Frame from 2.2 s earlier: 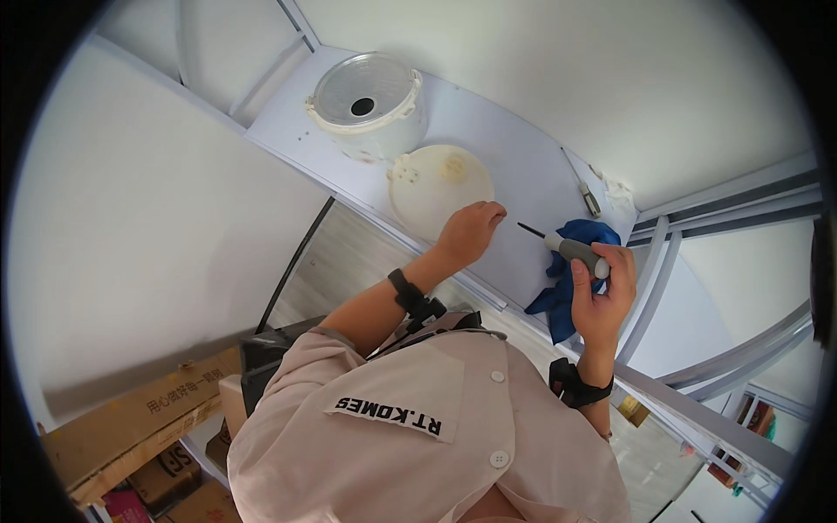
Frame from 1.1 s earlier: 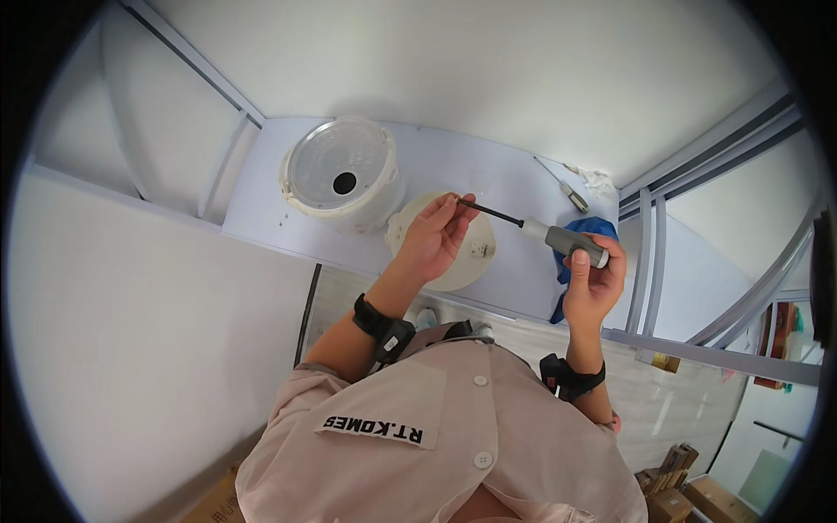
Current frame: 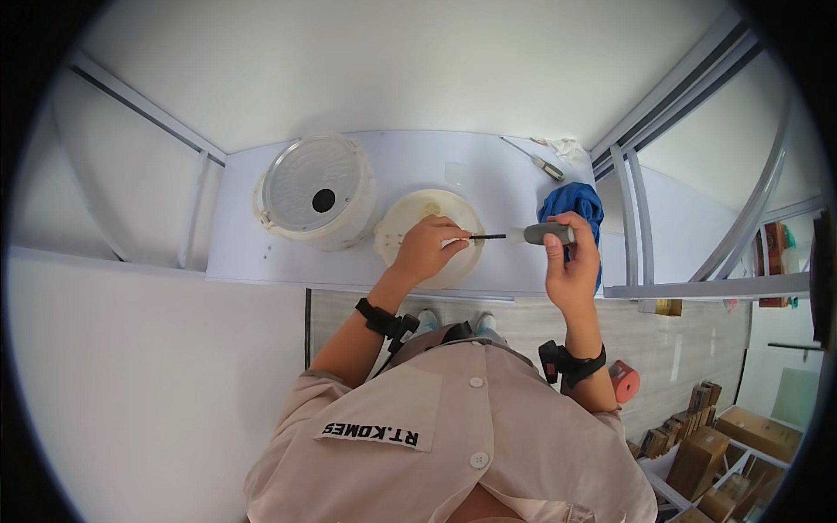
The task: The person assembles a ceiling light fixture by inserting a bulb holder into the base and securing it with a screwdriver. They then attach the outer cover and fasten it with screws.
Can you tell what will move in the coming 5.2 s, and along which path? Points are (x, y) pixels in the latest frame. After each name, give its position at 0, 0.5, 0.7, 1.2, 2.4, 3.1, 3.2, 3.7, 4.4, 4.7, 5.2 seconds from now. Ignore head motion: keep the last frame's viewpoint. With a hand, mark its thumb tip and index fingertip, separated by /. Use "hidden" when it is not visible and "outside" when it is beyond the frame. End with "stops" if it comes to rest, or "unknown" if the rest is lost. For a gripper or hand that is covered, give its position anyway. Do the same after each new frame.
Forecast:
gray-handled screwdriver with black shaft: (528, 234) (501, 225) (496, 223) (493, 212) (482, 228) (477, 229) (477, 228) stops
left hand: (463, 244)/(465, 235) (465, 261)/(462, 234) stops
right hand: (545, 234)/(555, 219) (507, 225)/(513, 202) (501, 223)/(506, 198) (478, 213)/(498, 194) (479, 228)/(487, 211) (464, 233)/(481, 215) (475, 232)/(487, 216) (481, 225)/(494, 211) (469, 226)/(482, 207) (475, 231)/(487, 210) (472, 230)/(475, 206)

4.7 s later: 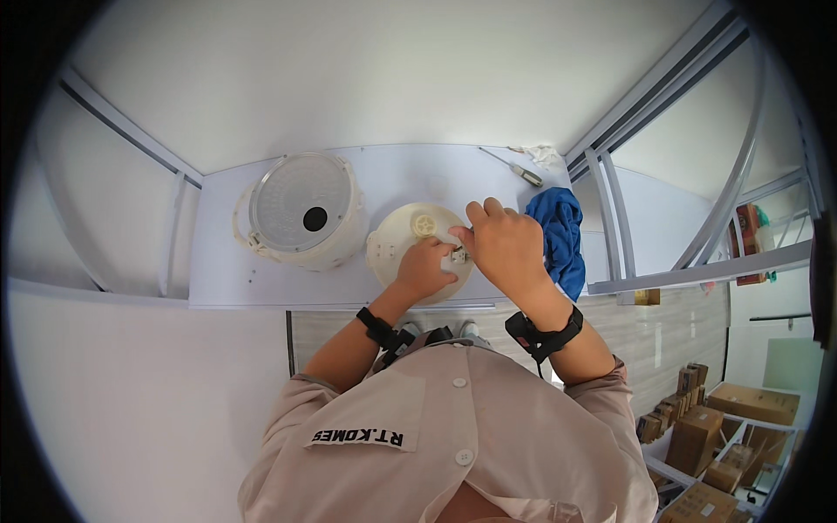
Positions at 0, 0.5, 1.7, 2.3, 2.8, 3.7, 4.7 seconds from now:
gray-handled screwdriver with black shaft: (468, 238) (467, 232) (496, 244) (372, 256) (242, 277) (238, 261) (264, 260)
left hand: (454, 277)/(453, 254) (454, 278)/(453, 253) (446, 271)/(443, 254) (333, 290)/(329, 287) (260, 282)/(256, 275) (260, 255)/(264, 257) (245, 258)/(254, 257)
right hand: (467, 241)/(477, 221) (464, 240)/(466, 218) (514, 238)/(521, 211) (390, 243)/(387, 201) (250, 272)/(241, 248) (247, 259)/(242, 236) (279, 260)/(295, 227)

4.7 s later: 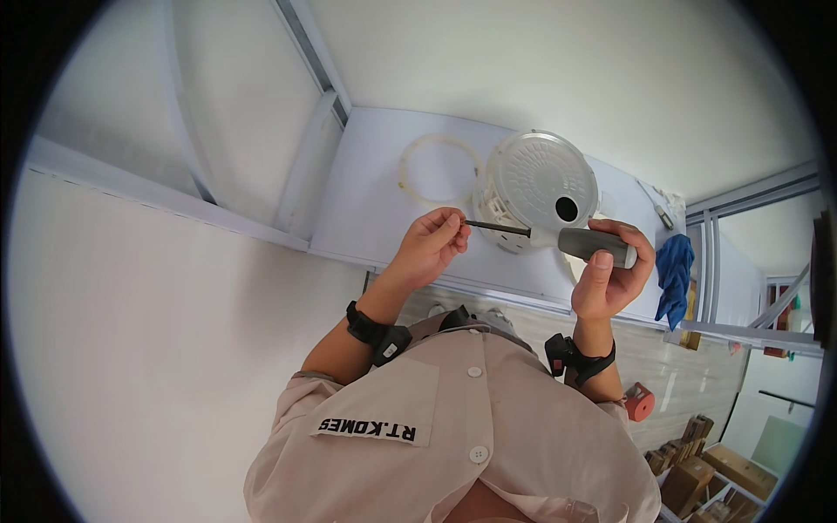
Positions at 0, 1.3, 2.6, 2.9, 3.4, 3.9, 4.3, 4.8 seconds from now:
gray-handled screwdriver with black shaft: (562, 241) (537, 225) (538, 226) (523, 233) (522, 238) (546, 238) (567, 247) (593, 257)
small metal screw: hidden hidden hidden hidden (419, 241) (441, 219) (447, 220) (484, 219)
left hand: (452, 218)/(462, 220) (444, 236)/(445, 232) (435, 223)/(439, 218) (432, 247)/(435, 236) (419, 243)/(418, 232) (425, 216)/(432, 212) (431, 218)/(439, 209) (473, 219)/(483, 212)
right hand: (597, 251)/(622, 227) (555, 232)/(572, 207) (567, 240)/(591, 212) (548, 245)/(568, 215) (542, 247)/(561, 219) (580, 255)/(605, 226) unknown

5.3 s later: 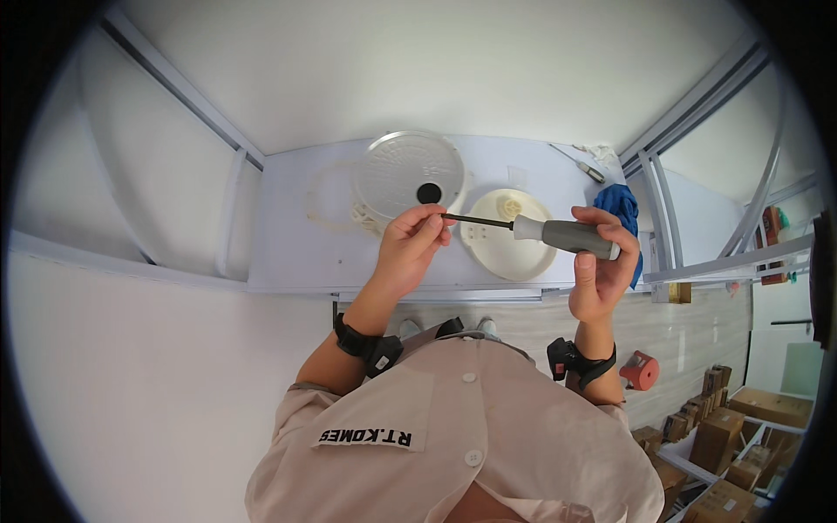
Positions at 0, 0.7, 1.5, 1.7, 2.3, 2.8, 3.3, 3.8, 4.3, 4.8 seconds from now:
gray-handled screwdriver with black shaft: (545, 231) (619, 236) (588, 208) (586, 205) (581, 205) (578, 208) (576, 219) (577, 218) (576, 225) (578, 228)
small metal screw: (442, 216) (545, 237) (531, 235) (531, 234) (530, 241) (562, 234) (559, 236) (563, 235) hidden hidden
left hand: (432, 218)/(442, 211) (542, 243)/(542, 234) (528, 245)/(528, 234) (528, 251)/(529, 236) (528, 255)/(528, 242) stops
right hand: (580, 252)/(602, 225) (629, 235)/(641, 219) (581, 210)/(592, 189) (579, 206)/(589, 185) (572, 208)/(582, 186) (562, 208)/(580, 186) (575, 225)/(584, 208) (573, 222)/(582, 204) (574, 228)/(582, 210) (568, 230)/(581, 207)

